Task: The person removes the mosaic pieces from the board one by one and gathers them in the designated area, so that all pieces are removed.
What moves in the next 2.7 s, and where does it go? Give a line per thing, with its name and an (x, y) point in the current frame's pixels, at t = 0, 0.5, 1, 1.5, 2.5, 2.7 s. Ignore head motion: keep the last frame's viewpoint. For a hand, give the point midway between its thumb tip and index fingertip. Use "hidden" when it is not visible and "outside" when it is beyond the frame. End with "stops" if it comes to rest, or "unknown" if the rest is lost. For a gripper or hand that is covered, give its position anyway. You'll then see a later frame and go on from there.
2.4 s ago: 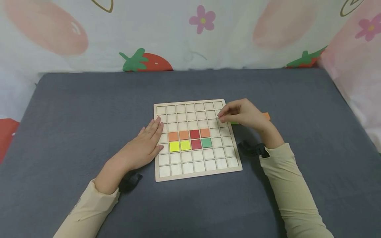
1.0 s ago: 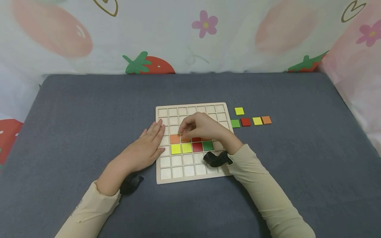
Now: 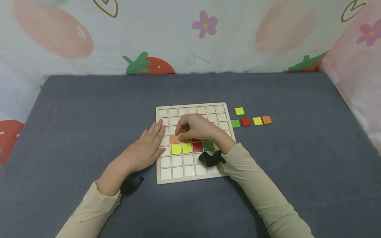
orange square mosaic tile: (174, 139) (175, 140) (175, 139) (180, 138) (196, 137) (200, 137)
right hand: (176, 136) (176, 136) (176, 135) (180, 133) (196, 133) (199, 132)

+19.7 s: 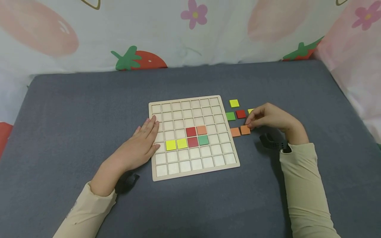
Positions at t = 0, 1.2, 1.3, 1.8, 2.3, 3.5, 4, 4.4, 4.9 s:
right hand: (241, 125) (240, 122) (238, 122) (219, 122) (204, 125) (192, 129) stops

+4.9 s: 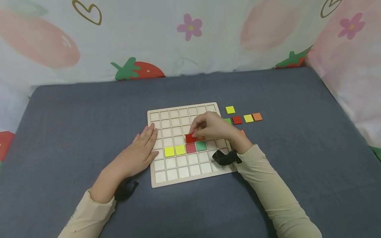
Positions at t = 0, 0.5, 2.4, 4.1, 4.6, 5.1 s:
red square mosaic tile: (190, 138) (198, 136) (229, 134) (252, 132) stops
right hand: (190, 134) (197, 133) (226, 130) (247, 127) stops

